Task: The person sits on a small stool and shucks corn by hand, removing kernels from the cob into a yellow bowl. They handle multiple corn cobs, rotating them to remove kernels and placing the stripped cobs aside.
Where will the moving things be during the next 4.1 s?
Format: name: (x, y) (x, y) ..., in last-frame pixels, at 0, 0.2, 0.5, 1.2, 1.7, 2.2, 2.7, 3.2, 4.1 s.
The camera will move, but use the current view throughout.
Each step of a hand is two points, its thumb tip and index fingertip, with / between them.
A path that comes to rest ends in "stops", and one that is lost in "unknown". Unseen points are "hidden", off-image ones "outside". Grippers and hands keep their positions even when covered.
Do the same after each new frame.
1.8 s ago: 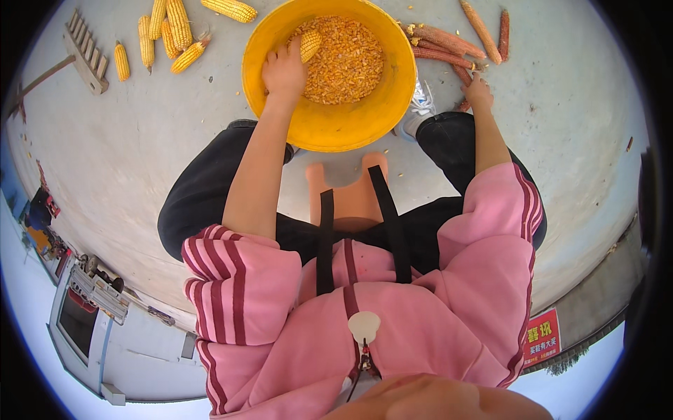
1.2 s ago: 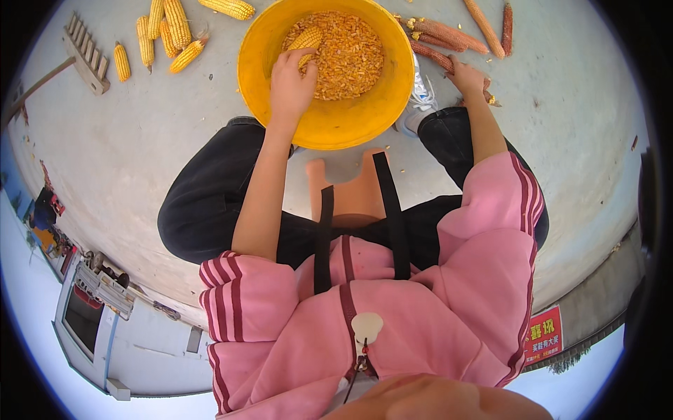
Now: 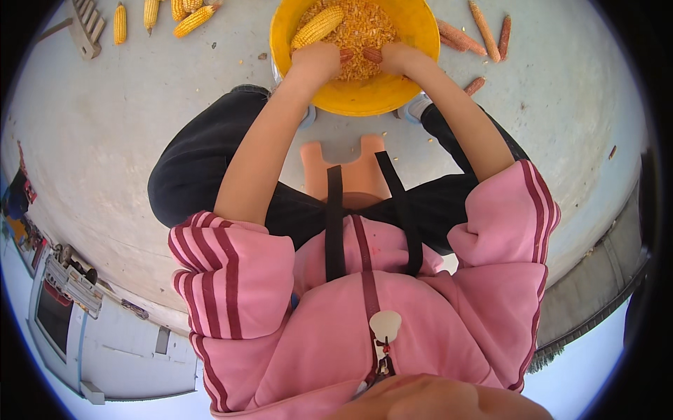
bare reddish corn cob: (339, 56) (339, 57) (336, 57) (338, 57) (338, 56) (328, 55) (324, 49) (296, 84) (336, 58)
bare reddish corn cob: (376, 56) (371, 56) (368, 56) (370, 58) (377, 56) (383, 45) (424, 44) (435, 69) (367, 58)
left hand: (330, 67)/(329, 60) (332, 67)/(333, 62) (333, 65)/(335, 61) (334, 65)/(333, 61) (330, 62)/(329, 59) (326, 61)/(324, 57) (319, 55)/(324, 40) (297, 83)/(300, 57) (332, 63)/(332, 59)
right hand: (381, 66)/(380, 60) (379, 65)/(370, 63) (378, 65)/(373, 62) (375, 66)/(378, 61) (373, 57)/(384, 52) (389, 52)/(389, 42) (430, 54)/(429, 40) (437, 73)/(428, 49) (380, 61)/(380, 61)

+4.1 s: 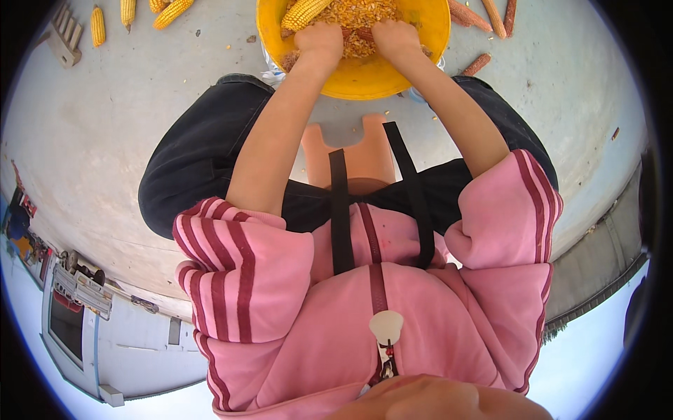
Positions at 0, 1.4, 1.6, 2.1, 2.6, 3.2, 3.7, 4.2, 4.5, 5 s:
bare reddish corn cob: (334, 38) (332, 33) (331, 32) (326, 22) (319, 12) (331, 27) stops
bare reddish corn cob: (369, 36) (369, 32) (369, 30) (375, 18) (380, 8) (365, 29) stops
left hand: (329, 42)/(328, 37) (327, 40)/(323, 35) (324, 40)/(321, 34) (316, 28)/(323, 19) (307, 21)/(312, 7) (320, 32)/(319, 30) (323, 34)/(323, 31) (322, 32)/(321, 30) stops
right hand: (381, 38)/(380, 37) (380, 37)/(369, 25) (379, 36)/(375, 26) (388, 27)/(389, 14) (396, 17)/(393, 6) (356, 30)/(374, 28) (378, 35)/(370, 23) (380, 33)/(379, 27) (379, 33)/(374, 25) (378, 32)/(371, 26)

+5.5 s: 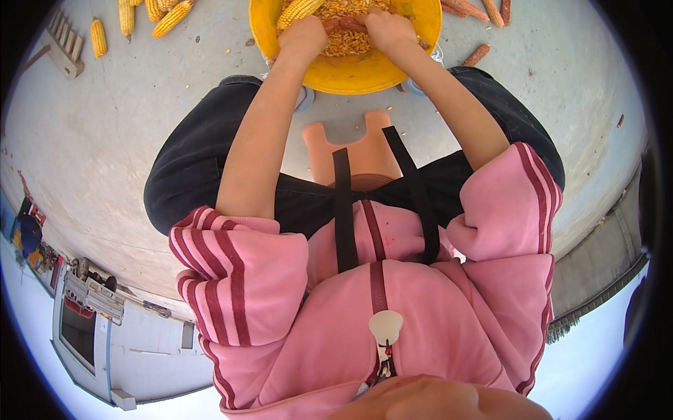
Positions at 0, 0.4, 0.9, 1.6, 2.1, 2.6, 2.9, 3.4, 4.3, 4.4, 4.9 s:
right hand: (373, 29)/(368, 25) (372, 27)/(368, 24) (369, 28)/(364, 24) (375, 29)/(372, 25) (370, 10)/(364, 6) (367, 31)/(364, 26) (372, 26)/(374, 25) (377, 18)/(379, 20) (373, 23)/(374, 23) stops

